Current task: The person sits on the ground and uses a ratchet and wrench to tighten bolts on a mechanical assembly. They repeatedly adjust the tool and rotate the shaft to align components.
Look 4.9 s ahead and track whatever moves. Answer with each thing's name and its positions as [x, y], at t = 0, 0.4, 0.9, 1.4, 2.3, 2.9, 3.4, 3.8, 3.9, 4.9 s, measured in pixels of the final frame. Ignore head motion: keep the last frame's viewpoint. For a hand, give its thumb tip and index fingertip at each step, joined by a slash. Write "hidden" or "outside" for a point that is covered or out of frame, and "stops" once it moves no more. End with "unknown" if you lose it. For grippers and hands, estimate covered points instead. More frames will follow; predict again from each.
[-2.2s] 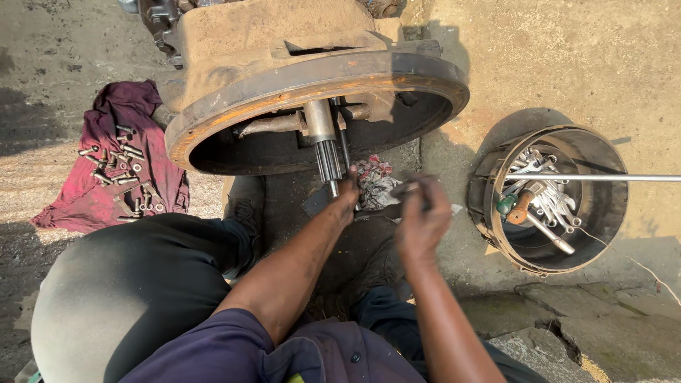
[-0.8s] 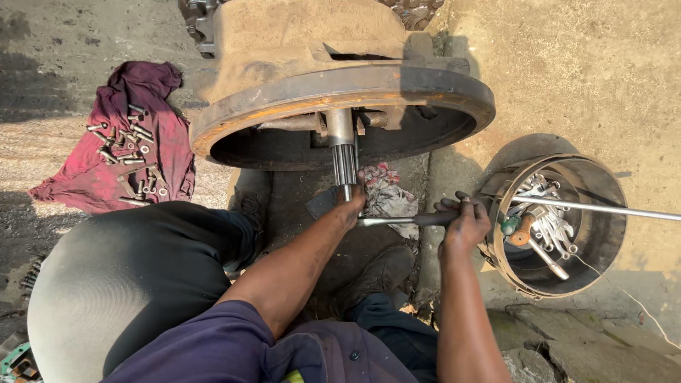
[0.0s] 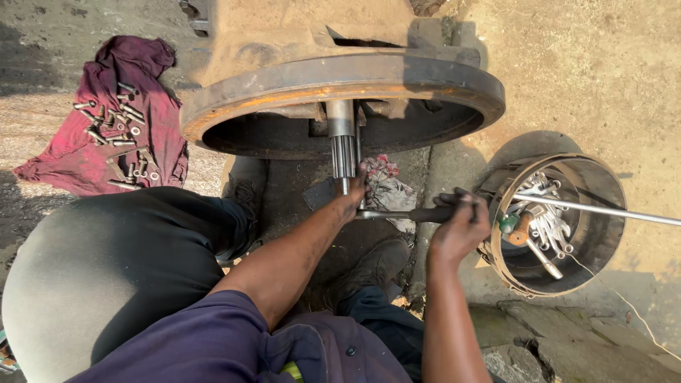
ratchet wrench with extension and socket: [402, 215] [411, 214] [355, 217] [400, 210] [389, 218] [402, 216] [395, 221] [401, 215] [355, 214] [391, 222]
left hand: [366, 157]/[366, 170] [371, 161]/[369, 174] [362, 159]/[371, 173] [356, 156]/[363, 179] [361, 157]/[369, 171] [361, 153]/[366, 168] [367, 151]/[377, 166] [367, 151]/[375, 166] [368, 153]/[381, 166] [371, 155]/[373, 169]
right hand: [456, 199]/[446, 195] [473, 193]/[459, 201] [359, 224]/[363, 223] [471, 187]/[455, 186] [410, 207]/[405, 208] [466, 192]/[457, 190] [438, 207]/[437, 205] [448, 199]/[441, 196] [352, 226]/[360, 223] [427, 202]/[427, 200]

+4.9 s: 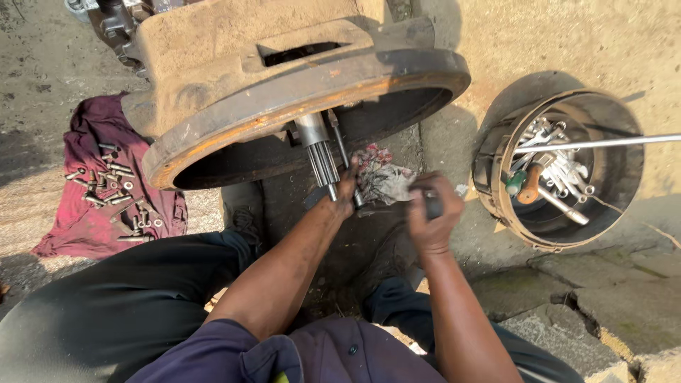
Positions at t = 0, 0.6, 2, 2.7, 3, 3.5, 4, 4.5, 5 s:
ratchet wrench with extension and socket: [394, 210] [345, 219] [401, 201] [400, 196] [339, 221] [402, 193] [402, 206] [381, 201] [404, 195]
right hand: [422, 183]/[423, 181] [345, 217]/[351, 219] [453, 166]/[440, 174] [452, 150]/[444, 152] [368, 202]/[366, 196] [453, 151]/[433, 159] [450, 176]/[445, 182] [410, 189]/[400, 188] [440, 165]/[435, 159]

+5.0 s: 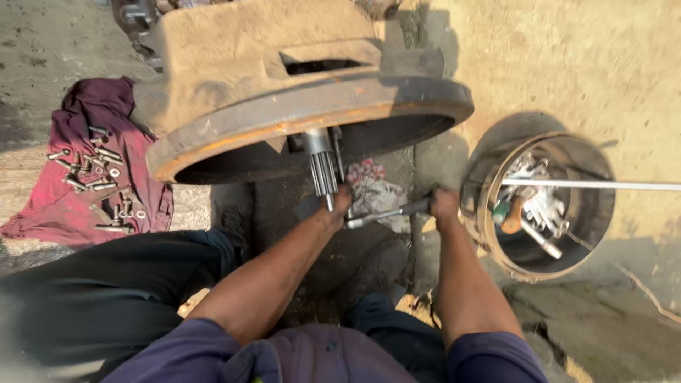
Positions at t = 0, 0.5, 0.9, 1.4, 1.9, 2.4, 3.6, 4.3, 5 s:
ratchet wrench with extension and socket: [394, 212] [361, 223] [392, 213] [396, 223] [398, 216] [401, 213] [394, 209] [389, 211] [399, 219]
left hand: [343, 163]/[359, 173] [342, 160]/[369, 171] [348, 165]/[343, 169] [350, 163]/[363, 173] [346, 158]/[352, 173] [351, 161]/[366, 168] [345, 165]/[351, 174] stops
right hand: [431, 186]/[426, 180] [399, 224]/[386, 218] [443, 183]/[435, 174] [439, 206]/[426, 200] [451, 191]/[443, 183] [454, 181]/[443, 181] [449, 178]/[446, 164] [440, 181]/[434, 173] [461, 195]/[451, 187]

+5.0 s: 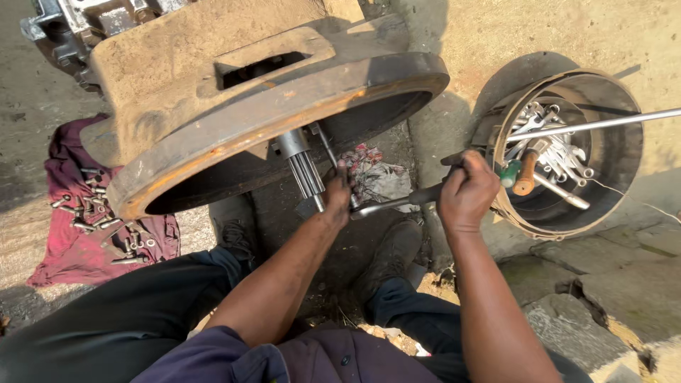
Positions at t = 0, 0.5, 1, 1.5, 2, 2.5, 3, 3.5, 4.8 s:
ratchet wrench with extension and socket: [402, 201] [388, 206] [390, 199] [359, 213] [386, 194] [360, 213] [388, 193] [402, 197] [385, 197]
left hand: [341, 153]/[352, 163] [326, 154]/[342, 167] [332, 154]/[342, 170] [328, 154]/[337, 174] [332, 153]/[348, 157] [330, 159]/[347, 173] [329, 154]/[340, 164] [337, 150]/[347, 158] [331, 157]/[339, 165]
right hand: [460, 166]/[448, 159] [443, 159]/[443, 152] [455, 155]/[446, 154] [405, 189]/[393, 183] [428, 148]/[420, 147] [395, 203]/[382, 198] [441, 148]/[434, 142] [471, 147]/[463, 139] [431, 149]/[434, 147]

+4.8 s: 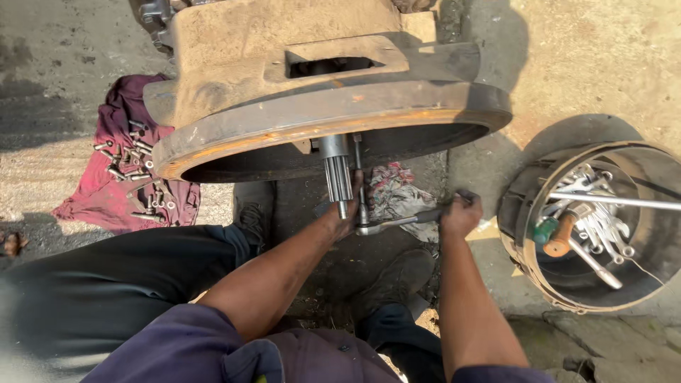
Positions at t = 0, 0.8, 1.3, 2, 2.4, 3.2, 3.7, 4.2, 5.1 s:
ratchet wrench with extension and socket: [406, 220] [415, 219] [372, 221] [365, 226] [362, 209] [422, 222] [412, 214] [406, 226] [420, 224]
left hand: [363, 167]/[369, 177] [368, 169]/[371, 173] [368, 163]/[377, 175] [369, 168]/[380, 177] [362, 188]/[374, 198] [368, 186]/[367, 197] [366, 179]/[366, 187] [367, 173]/[378, 186] [377, 179]/[381, 193]
right hand: [466, 185]/[469, 183] [479, 188]/[471, 184] [399, 227]/[390, 208] [354, 240]/[345, 224] [329, 240]/[324, 223] [496, 198]/[483, 197] [483, 187]/[472, 175] [456, 208]/[452, 199] [485, 205]/[472, 203]

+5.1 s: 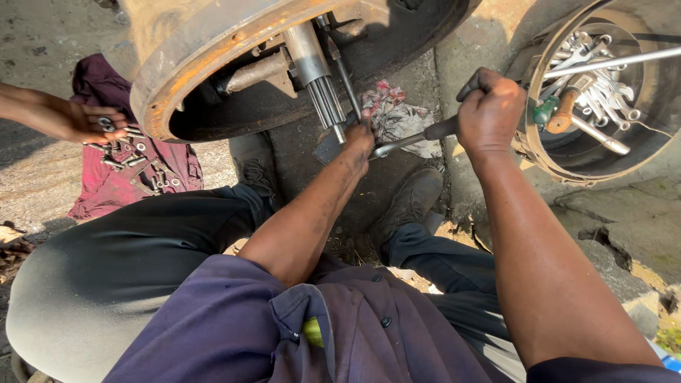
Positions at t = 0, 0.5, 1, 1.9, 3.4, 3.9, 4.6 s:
ratchet wrench with extension and socket: [419, 137] [375, 146] [365, 147] [347, 149] [417, 205] [359, 96] [339, 212]
small metal nut: hidden hidden hidden hidden [151, 146] [121, 159] [8, 207]
left hand: [367, 106]/[375, 121] [365, 121]/[372, 115] [389, 145]/[393, 142] [368, 167]/[368, 166] [156, 147]/[149, 144] [163, 105]/[154, 105] outside/[12, 198]
right hand: [480, 95]/[467, 97] [416, 100]/[433, 73] unknown

